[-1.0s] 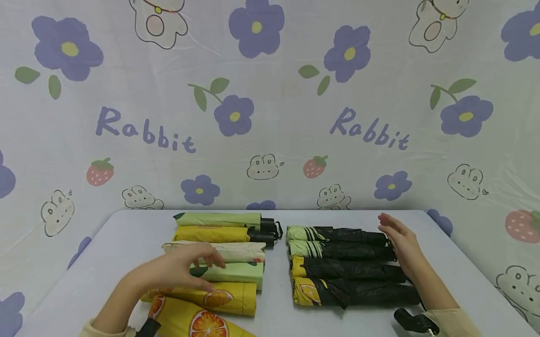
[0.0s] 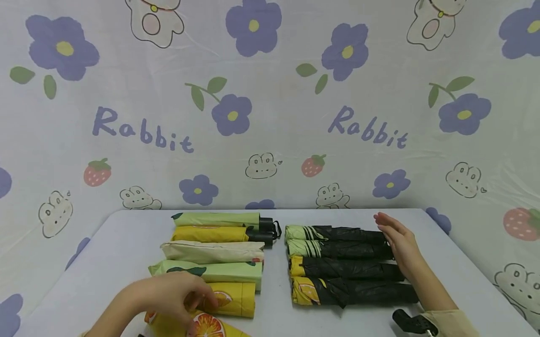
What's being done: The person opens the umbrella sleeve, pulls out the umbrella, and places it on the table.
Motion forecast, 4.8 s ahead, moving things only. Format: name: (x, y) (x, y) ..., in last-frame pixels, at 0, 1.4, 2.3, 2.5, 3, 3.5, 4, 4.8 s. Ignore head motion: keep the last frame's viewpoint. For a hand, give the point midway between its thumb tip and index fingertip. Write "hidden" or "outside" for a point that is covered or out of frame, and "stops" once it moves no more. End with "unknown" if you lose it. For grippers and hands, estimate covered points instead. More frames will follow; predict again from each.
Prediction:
wide yellow orange-print umbrella sleeve: (202, 327) (197, 315) stops
left hand: (218, 305) (212, 224) (219, 215) (219, 218) (219, 225) stops
right hand: (373, 213) (346, 205) (296, 205) (289, 208) (274, 219) (269, 224) (268, 230) (268, 234)

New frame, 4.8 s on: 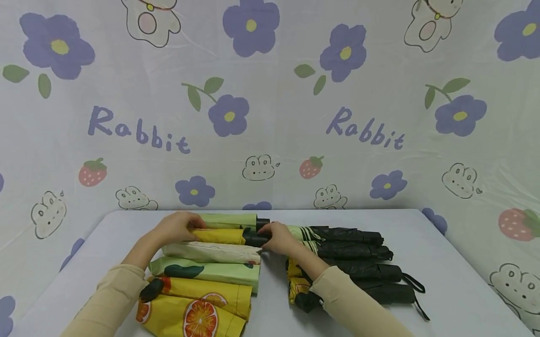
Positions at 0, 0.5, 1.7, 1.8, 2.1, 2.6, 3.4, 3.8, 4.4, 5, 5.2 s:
left hand: (214, 229) (214, 228) (217, 230) (217, 230) (218, 230) (217, 231) (224, 233) stops
right hand: (265, 234) (263, 232) (266, 223) (267, 222) (269, 222) (277, 220) (277, 222) (279, 221) (289, 218) stops

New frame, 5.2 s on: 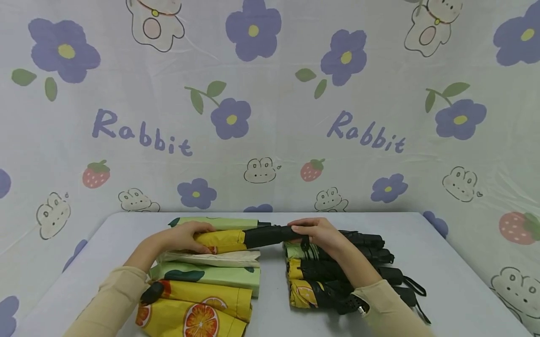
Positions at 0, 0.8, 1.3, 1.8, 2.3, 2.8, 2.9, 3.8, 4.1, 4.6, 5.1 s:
black folded umbrella with yellow tip: (263, 236) (261, 236) (262, 236) (263, 237) (266, 236) (272, 236) (273, 236) (285, 233) (287, 231) (294, 229) (308, 222)
yellow orange-print umbrella sleeve: (213, 242) (213, 241) (213, 242) (212, 242) (213, 243) (210, 244) (210, 243) (209, 241) (208, 240) (208, 241) (199, 240)
left hand: (226, 235) (233, 237) (232, 236) (230, 237) (230, 235) (227, 239) (224, 240) (217, 238) (218, 239) (217, 239) (210, 239)
right hand: (293, 222) (290, 221) (296, 221) (299, 221) (301, 220) (306, 220) (306, 220) (320, 217) (321, 216) (325, 212) (342, 207)

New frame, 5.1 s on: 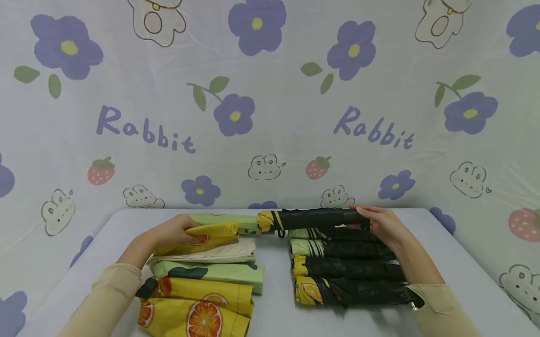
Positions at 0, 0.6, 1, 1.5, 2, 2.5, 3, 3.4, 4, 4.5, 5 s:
black folded umbrella with yellow tip: (313, 219) (323, 210) (333, 214) (337, 219) (338, 222) stops
left hand: (215, 235) (220, 236) (221, 236) (222, 236) (221, 237) (222, 237) (224, 232) (219, 212) (222, 209) (225, 214) (223, 216)
right hand: (348, 203) (361, 201) (373, 201) (372, 206) (372, 215) (374, 216) unknown

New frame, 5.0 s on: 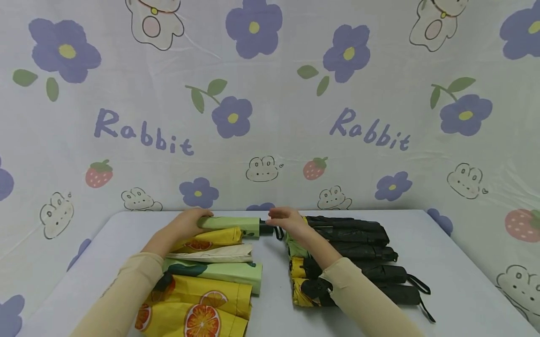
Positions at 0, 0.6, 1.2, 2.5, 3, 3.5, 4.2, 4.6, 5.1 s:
black folded umbrella with green tip: (265, 227) (264, 226) (264, 226) (260, 224) (261, 222) (264, 221) (268, 219) (272, 219) (282, 216)
right hand: (273, 211) (271, 215) (272, 218) (266, 217) (272, 211) (281, 208) (296, 206) (307, 203) (322, 198)

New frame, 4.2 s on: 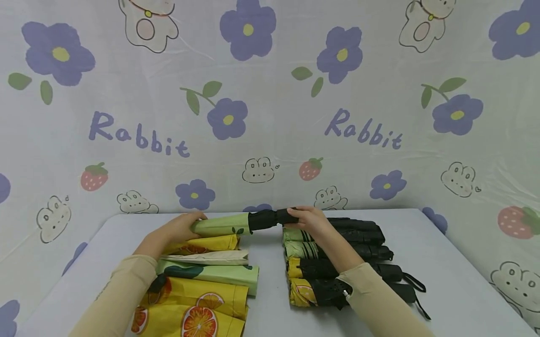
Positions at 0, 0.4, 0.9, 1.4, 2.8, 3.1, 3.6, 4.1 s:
black folded umbrella with green tip: (265, 219) (269, 219) (278, 216) (294, 212) (333, 217) stops
right hand: (293, 205) (303, 203) (318, 197) (335, 193) (374, 209) (375, 211) (378, 215) (371, 218)

